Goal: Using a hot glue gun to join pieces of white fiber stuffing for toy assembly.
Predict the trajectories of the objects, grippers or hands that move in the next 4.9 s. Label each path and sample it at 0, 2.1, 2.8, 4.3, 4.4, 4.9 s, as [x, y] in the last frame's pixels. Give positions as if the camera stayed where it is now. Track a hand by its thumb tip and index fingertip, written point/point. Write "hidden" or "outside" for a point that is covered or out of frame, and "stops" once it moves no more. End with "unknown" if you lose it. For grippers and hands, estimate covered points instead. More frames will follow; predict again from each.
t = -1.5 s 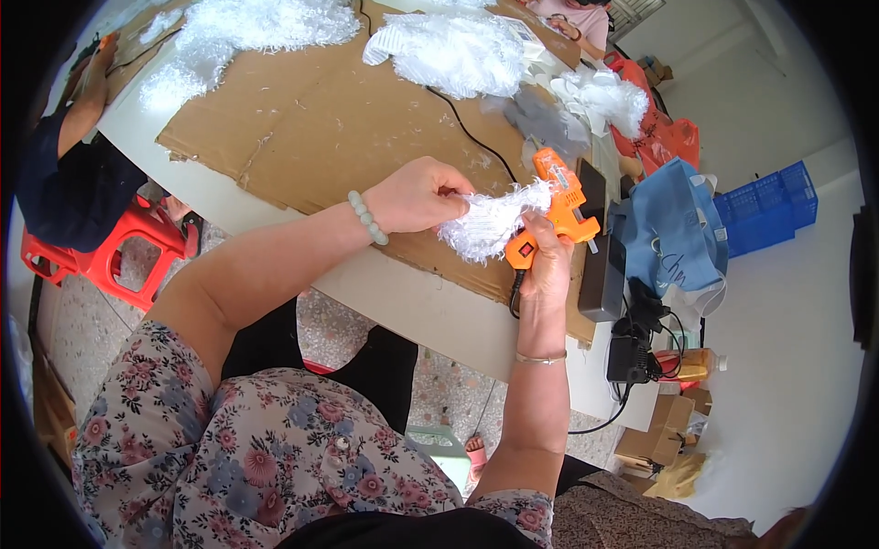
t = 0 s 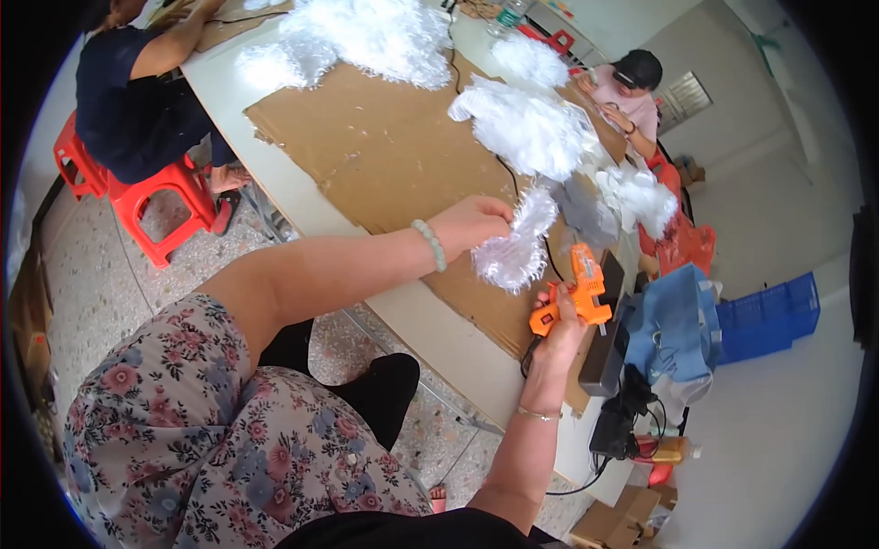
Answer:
white fuzzy wing-shaped piece: hidden [500, 113] [458, 249] [469, 235] [474, 234] [477, 240]
left hand: [509, 233]/[512, 230] [512, 97]/[515, 90] [489, 223]/[495, 215] [479, 275]/[487, 269] [485, 274]/[500, 264] [479, 239]/[498, 216]

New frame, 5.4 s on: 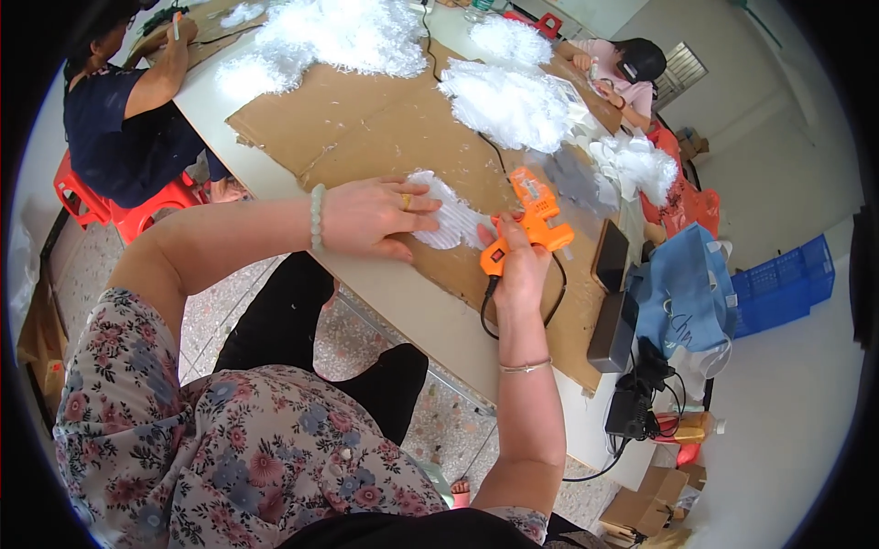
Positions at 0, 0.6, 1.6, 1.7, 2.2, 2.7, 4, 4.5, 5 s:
orange hot glue gun: [533, 217] [628, 261] [612, 257] [612, 256] [610, 255] [603, 251] [597, 244] stops
translucent gray mesh piece: hidden hidden [566, 181] [565, 178] [520, 149] [468, 148] [462, 217] [459, 225] [449, 223]
left hand: [405, 253]/[434, 221] [529, 190]/[527, 180] [560, 186]/[554, 178] [560, 183]/[555, 176] [524, 136]/[527, 135] [453, 110]/[466, 104] [490, 214]/[488, 198] [441, 239]/[458, 219] [419, 240]/[450, 213]
right hand: [509, 215]/[515, 212] [607, 242]/[610, 240] [590, 238]/[595, 243] [590, 238]/[595, 242] [585, 240]/[594, 241] [579, 237]/[586, 240] [572, 234]/[579, 234] stops

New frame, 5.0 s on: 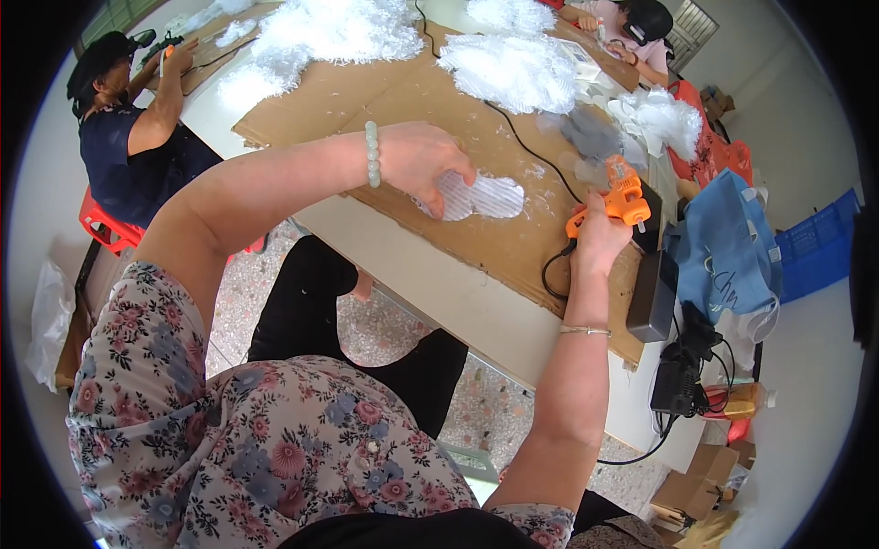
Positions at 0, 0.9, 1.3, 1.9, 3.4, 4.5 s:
orange hot glue gun: [621, 198] [617, 197] [615, 186] [558, 176] [564, 173] [547, 173]
left hand: [433, 210]/[462, 180] [437, 200]/[472, 167] [439, 204]/[473, 171] [436, 205]/[473, 162] [410, 229]/[422, 197] [406, 232]/[423, 197]
right hand: [593, 190]/[600, 190] [588, 188]/[594, 189] [586, 181]/[592, 181] [528, 182]/[531, 178] [536, 182]/[541, 180] [518, 185]/[524, 179]

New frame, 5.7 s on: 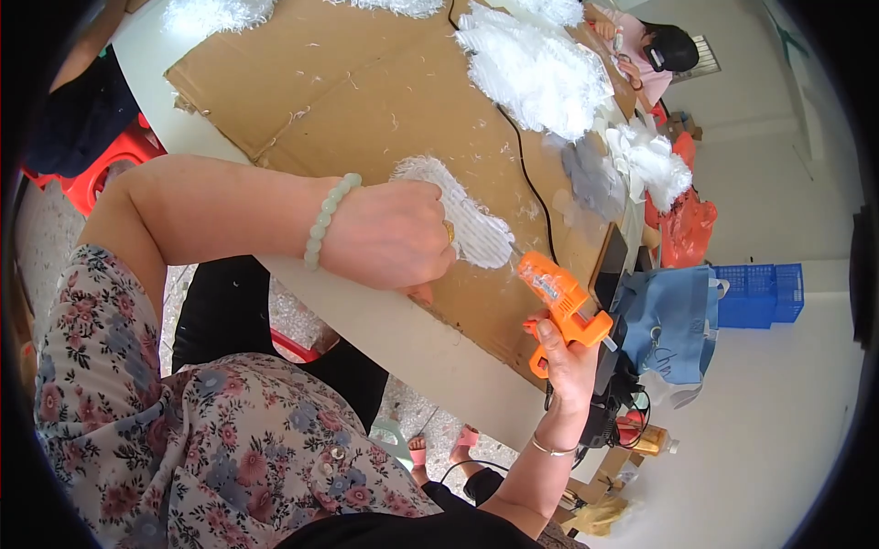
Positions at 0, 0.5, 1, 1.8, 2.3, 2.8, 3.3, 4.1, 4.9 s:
orange hot glue gun: [563, 302] [554, 292] [550, 285] [533, 254] [524, 236] [529, 242] [517, 225] [537, 241] [520, 244]
left hand: [403, 292]/[413, 249] [407, 297]/[404, 260] [396, 306]/[410, 262] [406, 299]/[401, 263] [402, 309]/[409, 267] [402, 311]/[409, 268] [402, 313]/[408, 271] [407, 306]/[408, 270] [403, 306]/[405, 271]
right hand: [540, 320]/[544, 306] [529, 312]/[542, 296] [528, 305]/[538, 292] [516, 283]/[525, 268] [508, 265]/[517, 257] [512, 273]/[521, 257] [502, 254]/[515, 245] [516, 265]/[525, 255] [500, 273]/[510, 258]

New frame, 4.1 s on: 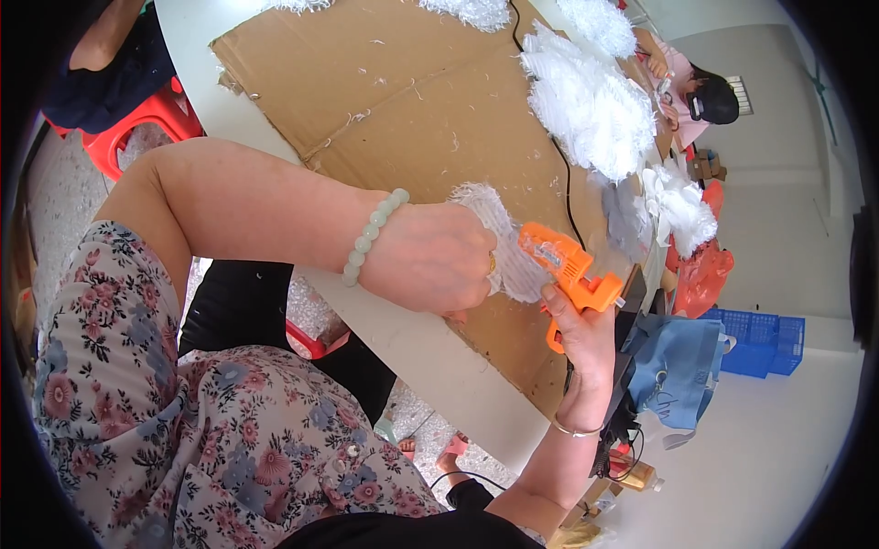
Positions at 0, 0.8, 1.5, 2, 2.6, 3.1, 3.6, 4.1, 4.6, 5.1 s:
orange hot glue gun: [567, 270] [552, 271] [586, 288] [589, 304] [581, 320] [580, 325] [583, 328] [593, 337] [557, 283] [544, 261]
left hand: [443, 312]/[450, 279] [440, 312]/[447, 280] [448, 312]/[441, 282] [444, 312]/[453, 280] [446, 309]/[455, 278] [445, 309]/[455, 278] [445, 309]/[455, 279] [444, 311]/[455, 278] [442, 303]/[465, 289] [433, 307]/[458, 295]
right hand: [545, 290]/[554, 282] [531, 295]/[541, 283] [562, 308]/[570, 300] [565, 325]/[571, 315] [558, 341]/[567, 331] [559, 350]/[569, 337] [561, 349]/[571, 338] [570, 353]/[580, 341] [531, 309]/[540, 293] [518, 286]/[526, 279]

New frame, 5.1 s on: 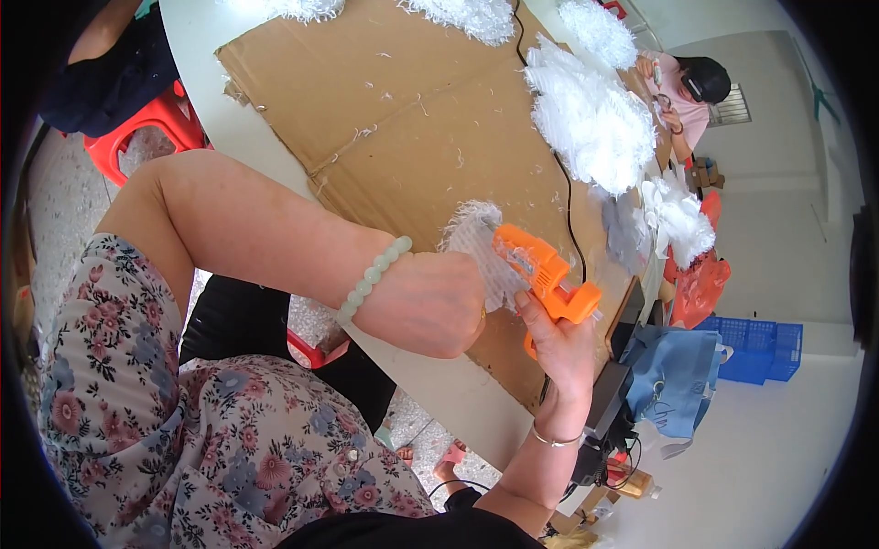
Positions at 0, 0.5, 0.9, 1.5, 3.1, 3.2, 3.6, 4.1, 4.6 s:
orange hot glue gun: [544, 274] [539, 276] [542, 279] [539, 283] [532, 284] [532, 283] [527, 273] [530, 282] [533, 291]
left hand: [435, 318]/[459, 306] [430, 322]/[452, 307] [435, 321]/[450, 309] [436, 320]/[459, 309] [433, 314]/[462, 304] [432, 314]/[461, 304] [482, 194]/[486, 181] [496, 214]/[514, 194] [494, 217]/[515, 200]
right hand: [519, 298]/[527, 291] [516, 305]/[526, 297] [520, 305]/[529, 296] [519, 310]/[527, 303] [514, 317]/[524, 299] [515, 315]/[523, 298] [511, 300]/[518, 289] [513, 311]/[520, 300] [515, 323]/[522, 307]

